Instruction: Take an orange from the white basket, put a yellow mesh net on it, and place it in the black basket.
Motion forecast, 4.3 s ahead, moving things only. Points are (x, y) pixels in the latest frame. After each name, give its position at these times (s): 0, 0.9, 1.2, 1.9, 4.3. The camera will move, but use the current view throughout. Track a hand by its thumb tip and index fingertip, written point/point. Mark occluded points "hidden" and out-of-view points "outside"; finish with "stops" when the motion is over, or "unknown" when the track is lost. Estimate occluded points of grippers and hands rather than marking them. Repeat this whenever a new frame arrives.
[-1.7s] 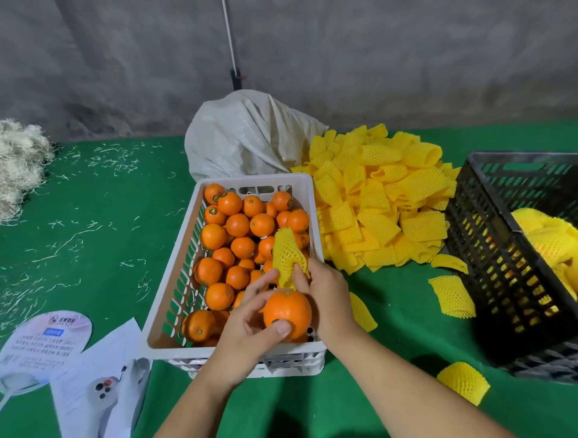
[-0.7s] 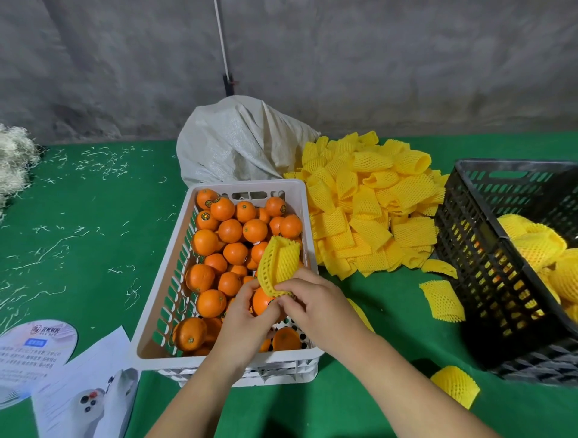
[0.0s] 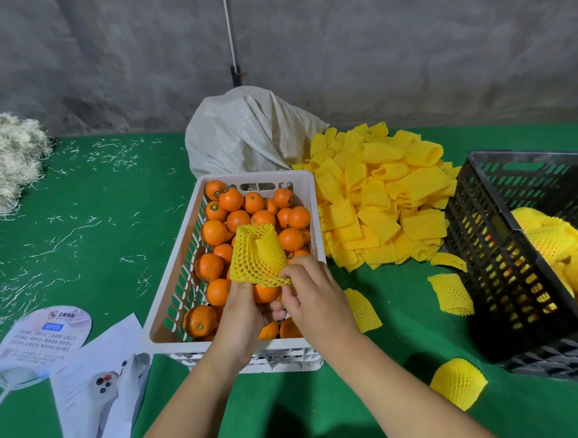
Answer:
orange: (266, 289) (297, 275) (308, 267) (322, 258) (571, 226)
yellow mesh net: (258, 256) (293, 252) (306, 262) (316, 253) (563, 222)
orange: (268, 331) (268, 331) hidden hidden (270, 318)
yellow mesh net: (362, 311) hidden hidden hidden (350, 312)
left hand: (250, 267)/(266, 258) (272, 273)/(273, 299) (285, 280)/(287, 300) (285, 263)/(286, 259) (279, 322)/(271, 302)
right hand: (287, 286)/(285, 275) (291, 297)/(306, 252) (297, 285)/(320, 243) (307, 259)/(321, 234) (378, 342)/(356, 308)

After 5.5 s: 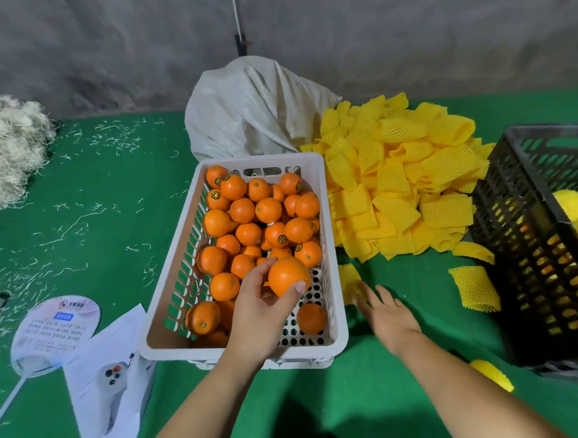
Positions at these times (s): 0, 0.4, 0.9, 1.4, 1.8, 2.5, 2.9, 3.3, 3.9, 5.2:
orange: (289, 276) (289, 274) (304, 280) (305, 303) (276, 277) (266, 276) (262, 272) (299, 276) (305, 274) (363, 280)
yellow mesh net: (349, 283) (349, 282) (333, 240) (308, 253) (292, 252) (271, 253) (273, 257) (298, 268) (304, 268) (363, 280)
left hand: (302, 282)/(277, 254) (306, 279)/(277, 251) (312, 294)/(277, 247) (312, 328)/(305, 275) (293, 281)/(259, 251) (276, 282)/(266, 250) (274, 271)/(265, 252) (279, 277)/(281, 260) (283, 288)/(288, 273) (302, 283)/(303, 272)
right hand: (391, 326)/(355, 288) (360, 312)/(345, 266) (331, 256)/(346, 257) (319, 268)/(318, 259) (306, 288)/(301, 278) (292, 272)/(284, 255) (279, 285)/(280, 256) (286, 288)/(309, 251) (290, 292)/(311, 251) (363, 272)/(370, 236)

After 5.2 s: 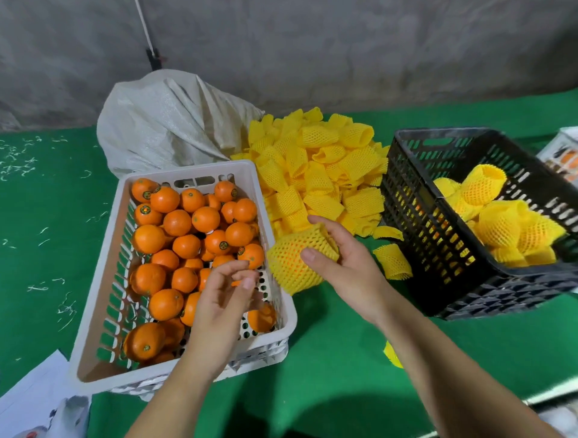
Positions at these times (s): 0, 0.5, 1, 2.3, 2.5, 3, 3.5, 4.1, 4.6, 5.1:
yellow mesh net: (302, 258) (501, 220) stops
orange: (262, 317) (258, 312) (255, 308) (271, 300) (265, 293) (268, 291) (234, 282) (244, 271) (240, 275) (259, 272)
yellow mesh net: (393, 354) (393, 354) (393, 354) (296, 266) (294, 255) (266, 253) (238, 253) (246, 255) (243, 263) (255, 265)
right hand: (301, 249)/(303, 221) (455, 224)/(471, 203) (391, 330)/(386, 284) (299, 270)/(296, 243) (307, 257)/(309, 242) (277, 259)/(277, 255) (266, 286)/(256, 274) (279, 262)/(276, 252) (244, 289)/(256, 261) (249, 283)/(265, 244)

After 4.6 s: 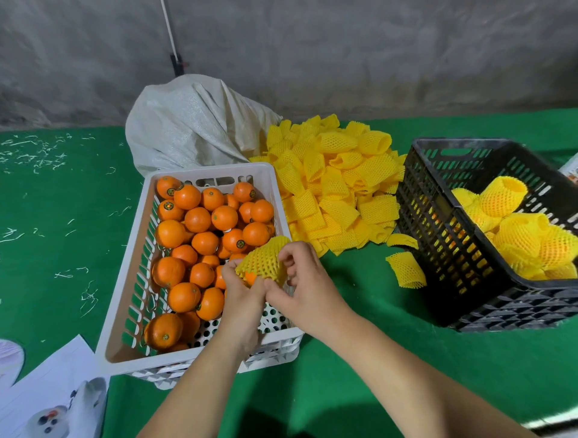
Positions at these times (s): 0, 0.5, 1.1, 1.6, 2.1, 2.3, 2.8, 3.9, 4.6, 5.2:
orange: (259, 271) (278, 269) (283, 266) (278, 261) (468, 196) hidden hidden hidden hidden hidden
yellow mesh net: (265, 259) (276, 261) (278, 264) (278, 261) (468, 195) (488, 206) (488, 206) hidden hidden hidden
orange: (183, 297) (183, 297) (183, 297) (183, 297) (183, 297) (183, 297) (200, 276) (270, 268) (288, 277) (259, 269)
yellow mesh net: (406, 269) (406, 269) (406, 269) (406, 269) (406, 269) (406, 269) (406, 269) (367, 253) (286, 246) (268, 244)
left hand: (267, 279)/(254, 260) (255, 266)/(259, 247) (246, 258)/(247, 245) (277, 277)/(266, 249) (288, 279)/(282, 256) (291, 275)/(286, 257) (226, 270)/(215, 255) (282, 269)/(269, 257) (295, 286)/(288, 254) (273, 263)/(260, 248)
right hand: (264, 284)/(276, 257) (269, 279)/(285, 243) (274, 272)/(286, 237) (268, 262)/(287, 226) (452, 191)/(483, 171) (466, 216)/(509, 196) (429, 251)/(440, 209) (378, 257)/(379, 255) (291, 255)/(289, 249) (275, 267)/(268, 245)

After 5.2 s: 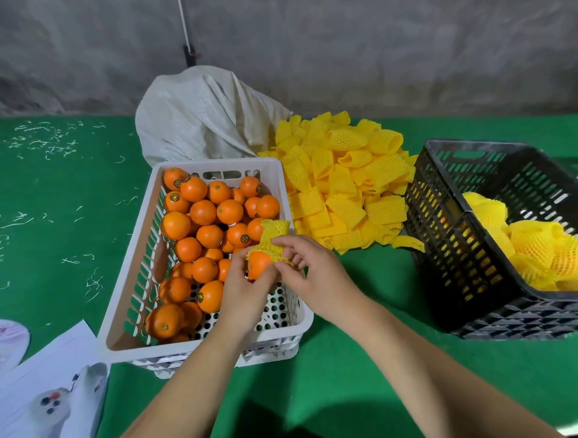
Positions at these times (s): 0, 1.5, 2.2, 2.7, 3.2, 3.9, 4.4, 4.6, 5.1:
orange: (262, 265) (251, 260) (278, 249) (266, 278) (303, 262) hidden hidden hidden hidden
yellow mesh net: (272, 240) (257, 251) (286, 246) (271, 278) (299, 264) (519, 212) stops
orange: (204, 269) (204, 269) (204, 269) (204, 269) (204, 269) (204, 269) (204, 269) (213, 263) (227, 260)
left hand: (276, 260)/(264, 244) (261, 264)/(241, 243) (251, 255)/(249, 234) (250, 248)/(266, 241) (290, 268)/(290, 248) (287, 264)/(288, 257) (212, 289)/(195, 265) (220, 286)/(214, 257) (240, 272)/(226, 249)
right hand: (278, 263)/(271, 241) (271, 283)/(275, 260) (270, 271)/(294, 216) (259, 254)/(256, 242) (300, 238)/(299, 228) (474, 226)/(526, 201) (411, 238)/(409, 200) (378, 210)/(375, 185) (376, 200)/(382, 184)

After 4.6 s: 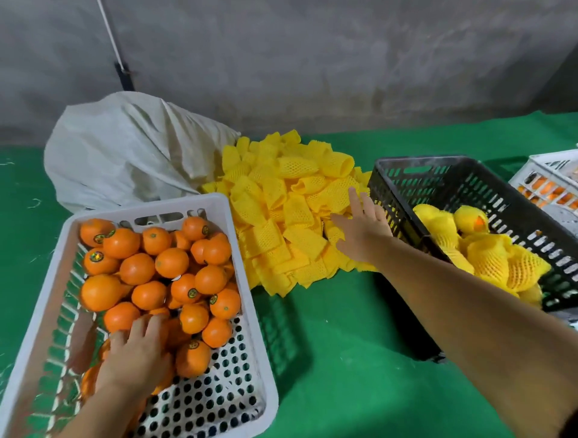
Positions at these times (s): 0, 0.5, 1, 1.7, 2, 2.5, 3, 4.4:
orange: (155, 331) (171, 327) (172, 318) (273, 341) (251, 331) (237, 377) (233, 385) (241, 335)
yellow mesh net: hidden hidden (314, 308) (307, 303) (286, 300) (224, 334) (213, 345) (225, 344)
left hand: (167, 358)/(157, 321) (188, 339)/(170, 310) (188, 327)/(170, 290) (292, 356)/(267, 311) (271, 336)/(239, 304) (255, 395)/(239, 342) (238, 395)/(241, 340) (213, 353)/(224, 318)
right hand: (338, 241)/(332, 213) (335, 228)/(339, 209) (313, 251)/(314, 241) (310, 330)/(310, 315) (286, 321)/(289, 286) (256, 323)/(251, 284) (226, 329)/(229, 328) (220, 347)/(243, 288)

